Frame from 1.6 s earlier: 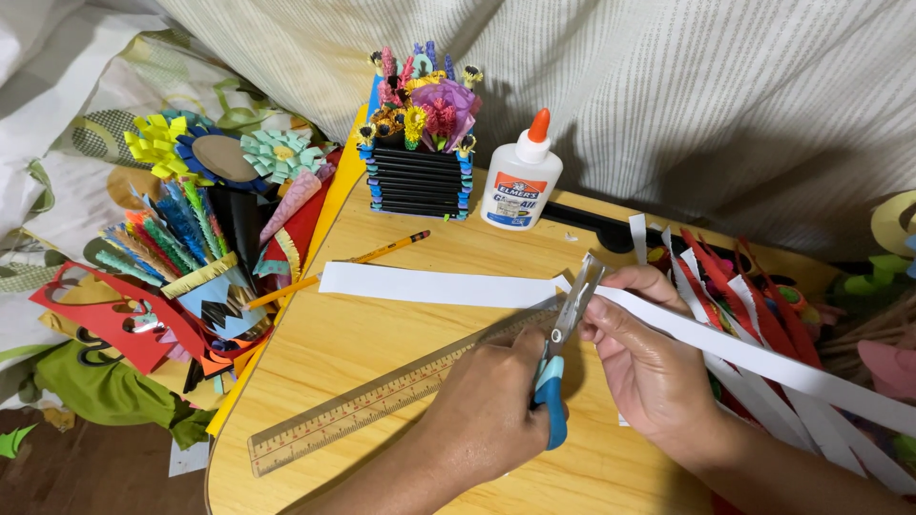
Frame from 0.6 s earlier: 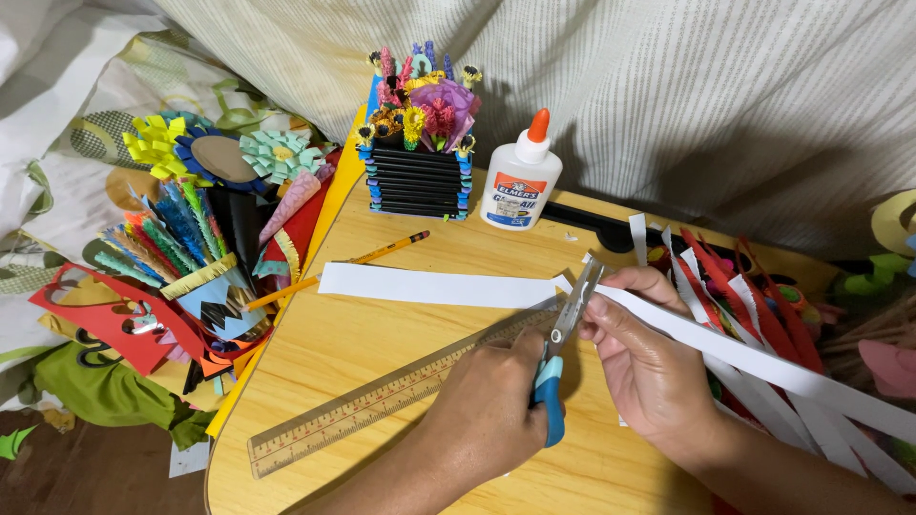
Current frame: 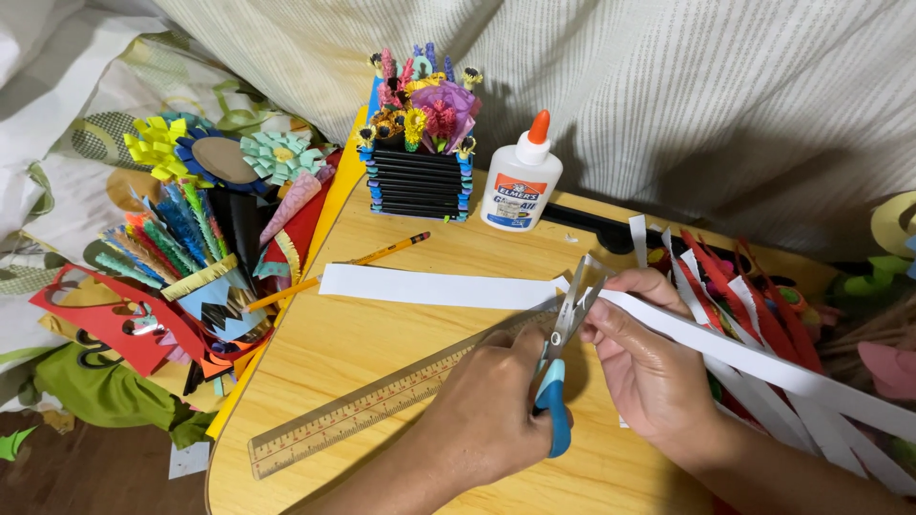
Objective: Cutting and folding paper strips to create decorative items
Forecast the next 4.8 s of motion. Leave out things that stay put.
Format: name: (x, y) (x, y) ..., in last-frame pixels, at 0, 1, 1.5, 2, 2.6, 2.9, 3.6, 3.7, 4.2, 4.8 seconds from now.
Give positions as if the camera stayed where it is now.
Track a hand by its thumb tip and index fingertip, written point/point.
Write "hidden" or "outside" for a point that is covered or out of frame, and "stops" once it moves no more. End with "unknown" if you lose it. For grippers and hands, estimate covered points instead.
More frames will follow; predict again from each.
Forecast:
left hand: (534, 408)/(543, 355) (533, 405)/(538, 371) (536, 405)/(537, 379) (539, 414)/(554, 362) (540, 415)/(552, 370) (537, 406)/(542, 380) (533, 402)/(536, 376) (539, 414)/(555, 371) (539, 411)/(544, 376) (543, 413)/(552, 375)

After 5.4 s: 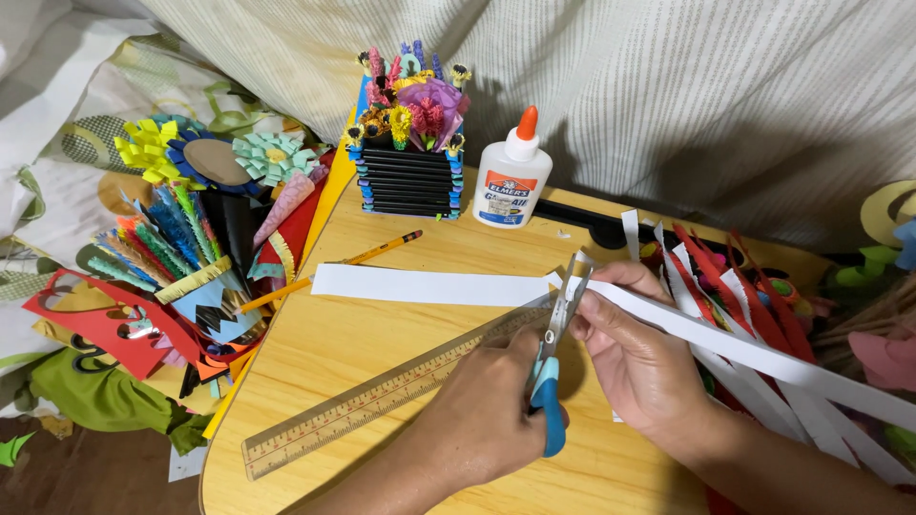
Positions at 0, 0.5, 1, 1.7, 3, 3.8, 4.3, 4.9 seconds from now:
left hand: (536, 410)/(551, 362) (536, 410)/(552, 363) (534, 408)/(546, 364) (548, 407)/(551, 368) (540, 400)/(547, 366) (547, 407)/(552, 373) stops

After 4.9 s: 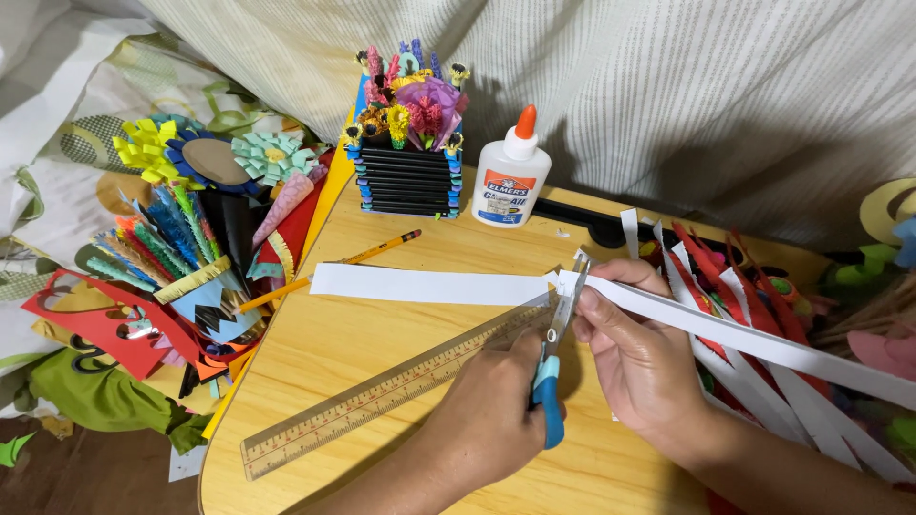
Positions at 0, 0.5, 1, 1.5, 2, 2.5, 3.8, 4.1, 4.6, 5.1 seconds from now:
long folded white paper strip: (740, 338) (741, 338) (740, 338) (737, 338) (736, 338) (733, 335) (725, 328) stops
left hand: (539, 399)/(546, 373) (538, 398)/(546, 365) (544, 401)/(548, 364) (545, 405)/(544, 377) (544, 403)/(544, 372) (543, 400)/(548, 365) (557, 406)/(545, 376) (536, 399)/(544, 365) stops

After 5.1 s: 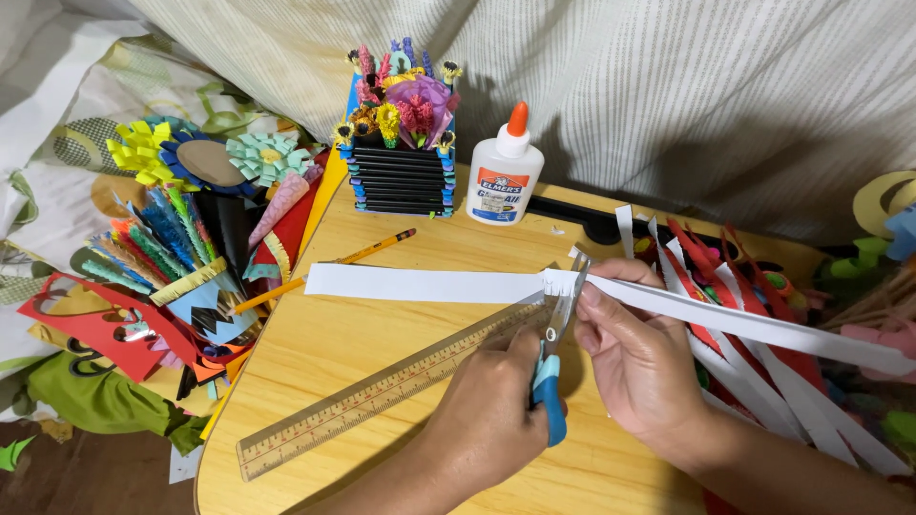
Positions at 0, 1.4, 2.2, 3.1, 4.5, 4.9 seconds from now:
long folded white paper strip: (719, 319) (701, 314) (692, 311) (693, 307) (679, 299) (674, 299)
right hand: (588, 295)/(598, 279) (580, 300)/(593, 283) (579, 299)/(593, 282) (579, 299)/(593, 284) (579, 294)/(583, 279) (574, 291)/(568, 266)

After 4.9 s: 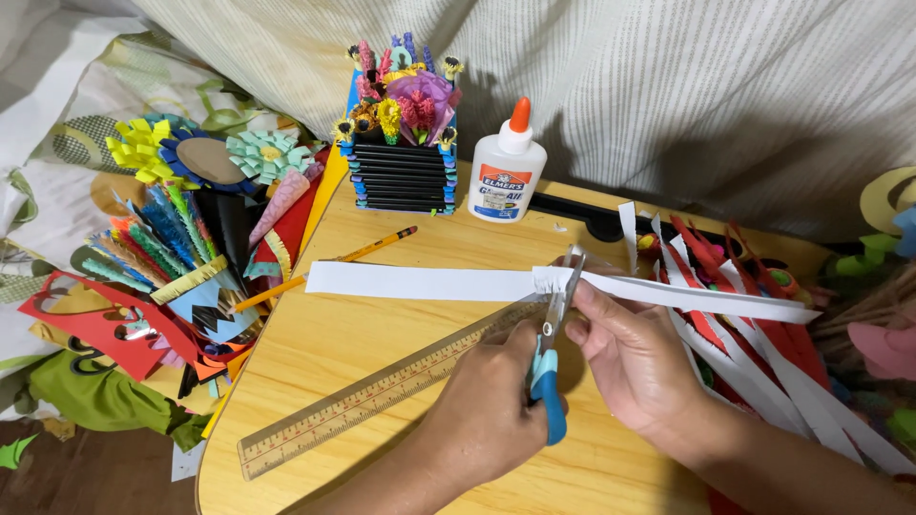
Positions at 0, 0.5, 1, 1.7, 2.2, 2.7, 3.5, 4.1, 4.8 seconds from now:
long folded white paper strip: (677, 296) (677, 293) (677, 293) (662, 291) (662, 293) (667, 294) (661, 286) (665, 285) (656, 288)
left hand: (539, 396)/(547, 357) (534, 393)/(545, 344) (527, 385)/(528, 362) (542, 398)/(537, 363) (534, 394)/(538, 357) (535, 394)/(531, 360) (544, 392)/(535, 364) (539, 394)/(542, 357) (546, 402)/(544, 357)
right hand: (576, 289)/(570, 263) (577, 291)/(578, 275) (577, 293)/(584, 280) (571, 294)/(564, 269) (571, 295)/(560, 267) (573, 296)/(570, 268) (570, 295)/(564, 262) (574, 294)/(567, 257) (571, 297)/(564, 266)

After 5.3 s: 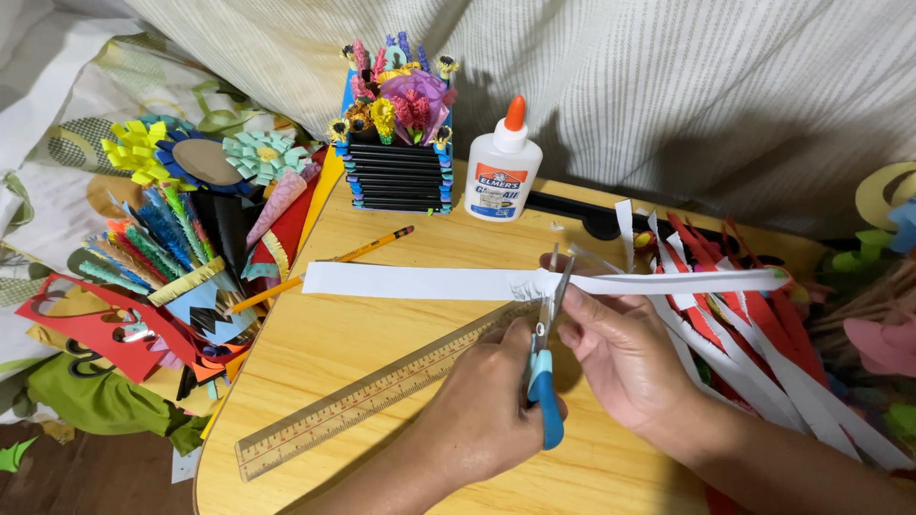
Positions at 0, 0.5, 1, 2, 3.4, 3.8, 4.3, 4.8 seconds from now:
long folded white paper strip: (648, 283) (645, 282) (646, 283) (644, 283) (642, 283) (638, 281) (626, 281) (642, 281)
left hand: (548, 402)/(539, 364) (551, 399)/(535, 368) (546, 398)/(534, 364) (532, 399)/(529, 367) (536, 395)/(536, 363) (543, 396)/(531, 367) (541, 397)/(531, 366) (522, 392)/(531, 354)
right hand: (566, 295)/(558, 262) (568, 293)/(560, 261) (569, 292)/(563, 264) (569, 290)/(563, 268) (567, 289)/(567, 274) stops

